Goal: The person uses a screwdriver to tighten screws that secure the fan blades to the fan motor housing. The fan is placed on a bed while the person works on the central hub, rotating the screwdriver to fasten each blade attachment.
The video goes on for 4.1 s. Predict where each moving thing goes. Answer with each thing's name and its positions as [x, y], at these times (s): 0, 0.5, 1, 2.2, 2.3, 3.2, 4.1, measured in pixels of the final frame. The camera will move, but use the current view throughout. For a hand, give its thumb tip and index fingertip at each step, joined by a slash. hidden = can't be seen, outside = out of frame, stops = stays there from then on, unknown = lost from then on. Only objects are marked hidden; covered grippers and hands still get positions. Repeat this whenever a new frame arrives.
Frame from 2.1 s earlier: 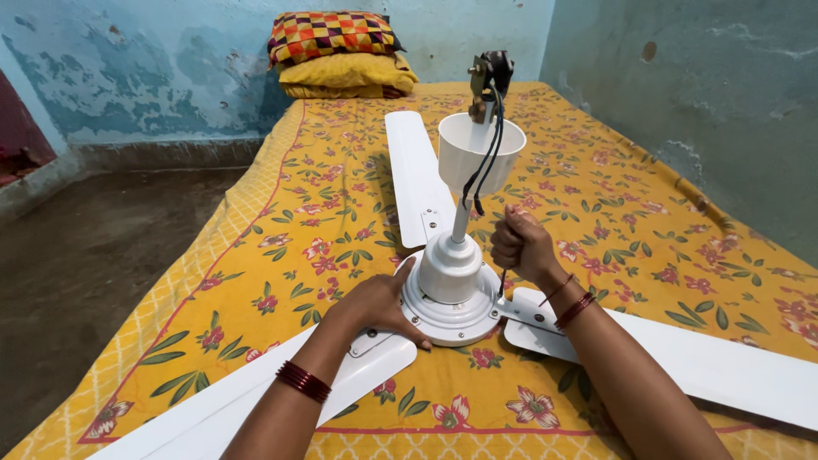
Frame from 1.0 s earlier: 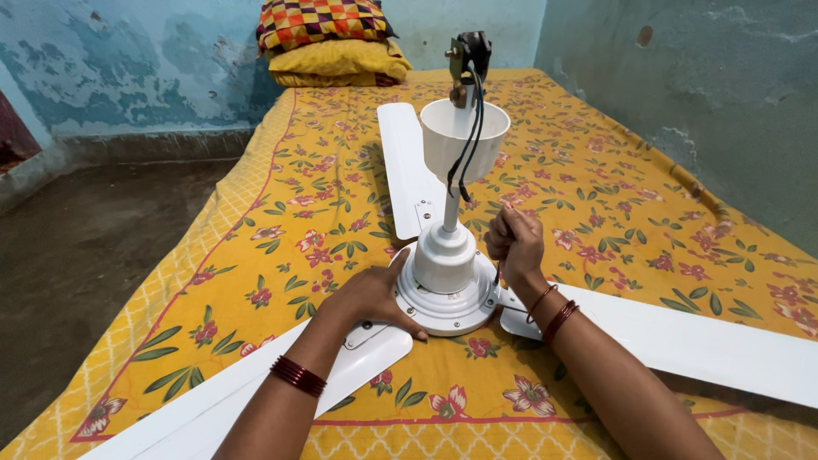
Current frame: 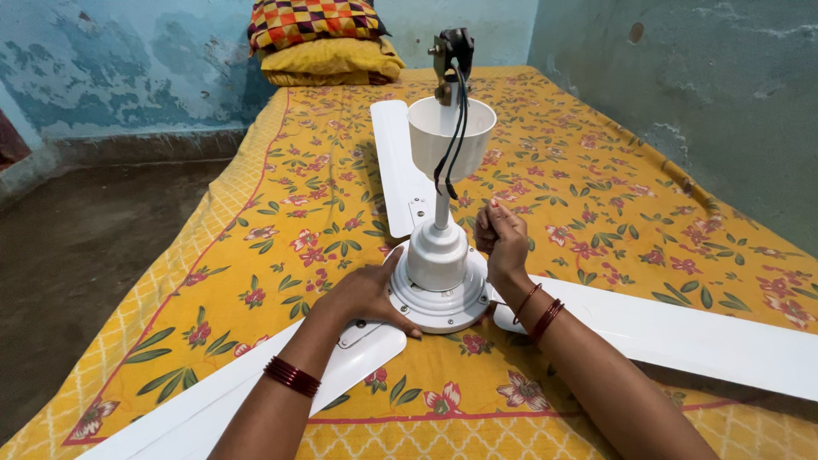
right hand: [495, 201]/[491, 226] [506, 194]/[510, 220] [493, 199]/[482, 216] [509, 198]/[505, 212] [510, 194]/[503, 206] [500, 198]/[506, 226] [502, 193]/[495, 224]

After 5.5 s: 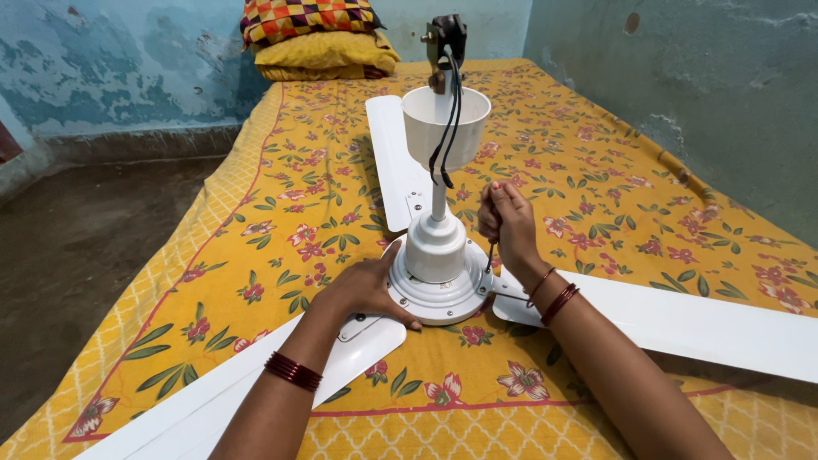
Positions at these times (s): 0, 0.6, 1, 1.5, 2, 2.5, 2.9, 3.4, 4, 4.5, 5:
right hand: [497, 184]/[488, 201] [505, 179]/[507, 216] [492, 194]/[490, 201] [487, 203]/[487, 198] [496, 201]/[485, 191] [469, 206]/[468, 203] [465, 223]/[482, 212] [492, 224]/[489, 219] [496, 214]/[494, 213] [505, 216]/[492, 205] [494, 220]/[495, 207]

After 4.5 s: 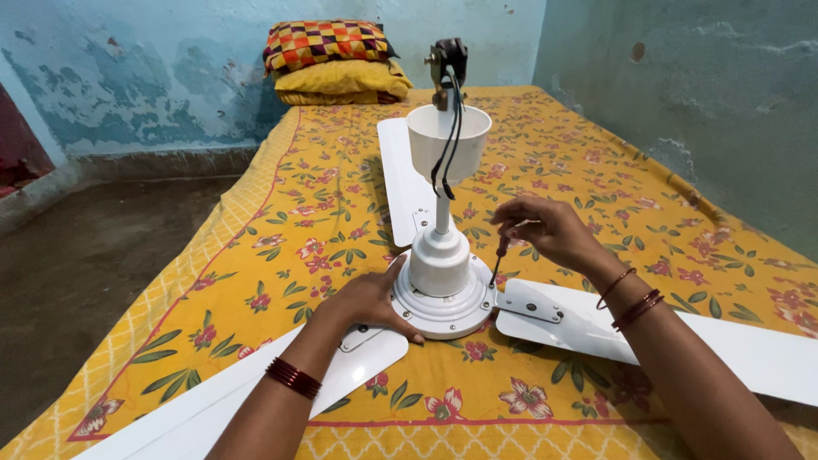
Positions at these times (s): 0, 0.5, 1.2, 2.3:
right hand: [510, 229]/[497, 218] [499, 233]/[500, 220] [490, 235]/[486, 218] [501, 229]/[499, 222]

